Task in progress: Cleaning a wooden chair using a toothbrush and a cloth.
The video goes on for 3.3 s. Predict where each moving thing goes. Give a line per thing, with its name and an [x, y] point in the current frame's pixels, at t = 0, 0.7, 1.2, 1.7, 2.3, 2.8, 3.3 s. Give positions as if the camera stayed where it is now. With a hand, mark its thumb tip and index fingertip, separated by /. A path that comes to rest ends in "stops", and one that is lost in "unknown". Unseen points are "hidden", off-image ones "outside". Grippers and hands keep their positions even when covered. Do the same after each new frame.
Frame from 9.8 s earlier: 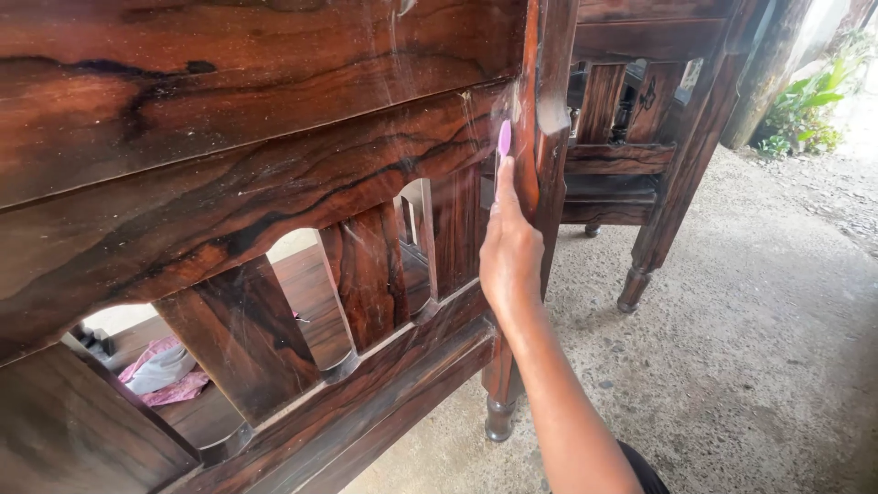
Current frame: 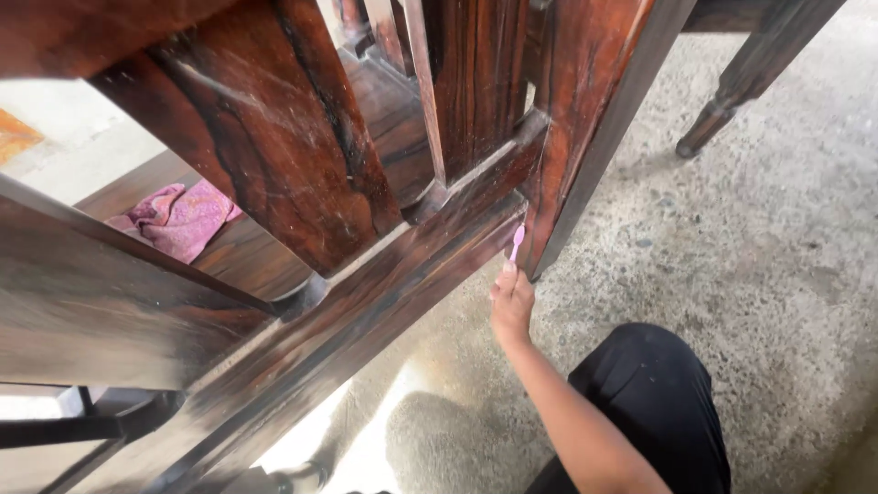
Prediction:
pink toothbrush: [516, 250] [456, 302] [567, 258] [561, 275] [576, 274] [582, 262] [568, 289]
pink and white cloth: [178, 220] [178, 220] [178, 220] [178, 220] [572, 203] [579, 214] [545, 380]
right hand: [511, 276]/[498, 288] [475, 314]/[478, 331] [577, 284]/[569, 303] [574, 298]/[566, 319] [585, 297]/[572, 320] [586, 290]/[570, 313] [563, 294]/[540, 313]

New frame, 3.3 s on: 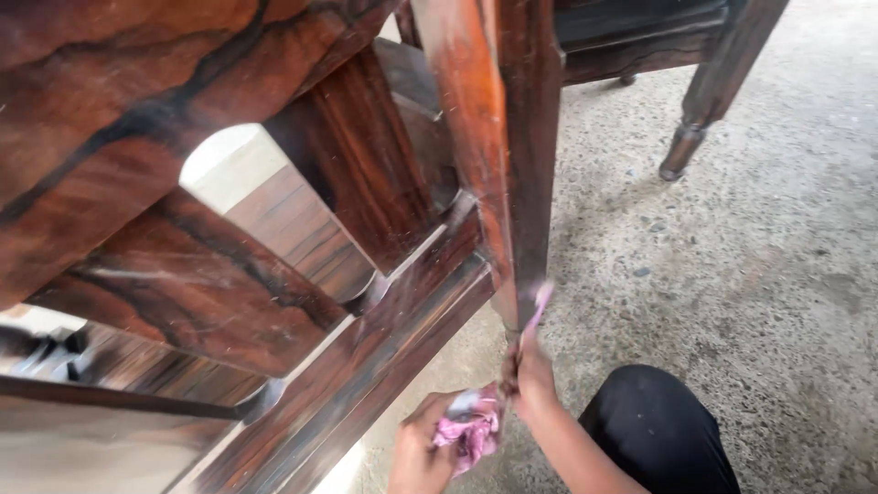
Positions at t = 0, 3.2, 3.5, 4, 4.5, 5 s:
pink toothbrush: [535, 317] hidden [347, 477] [354, 481] [363, 489] [372, 455]
pink and white cloth: [469, 428] [505, 333] [554, 250] [434, 405] [370, 432] outside
right hand: [530, 323]/[511, 345] [504, 323]/[528, 316] [579, 224]/[608, 187] [522, 300]/[519, 261] [427, 243]/[426, 216] [437, 452]/[416, 432]

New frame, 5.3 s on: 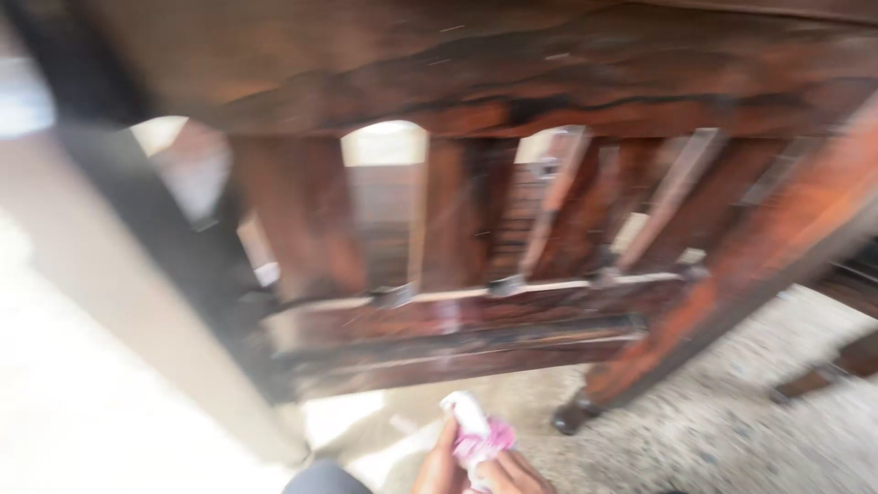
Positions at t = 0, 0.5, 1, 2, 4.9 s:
pink toothbrush: [461, 392] [502, 367] [431, 310] [357, 312] [264, 361]
pink and white cloth: [479, 436] [482, 424] [476, 427] [450, 436] hidden
left hand: [451, 419]/[481, 420] [478, 442]/[488, 424] [467, 437]/[474, 432] [449, 451]/[450, 434] unknown
right hand: [473, 486]/[480, 475] [517, 401]/[514, 386] [483, 335]/[452, 301] [419, 329]/[359, 298] [271, 347]/[245, 373]

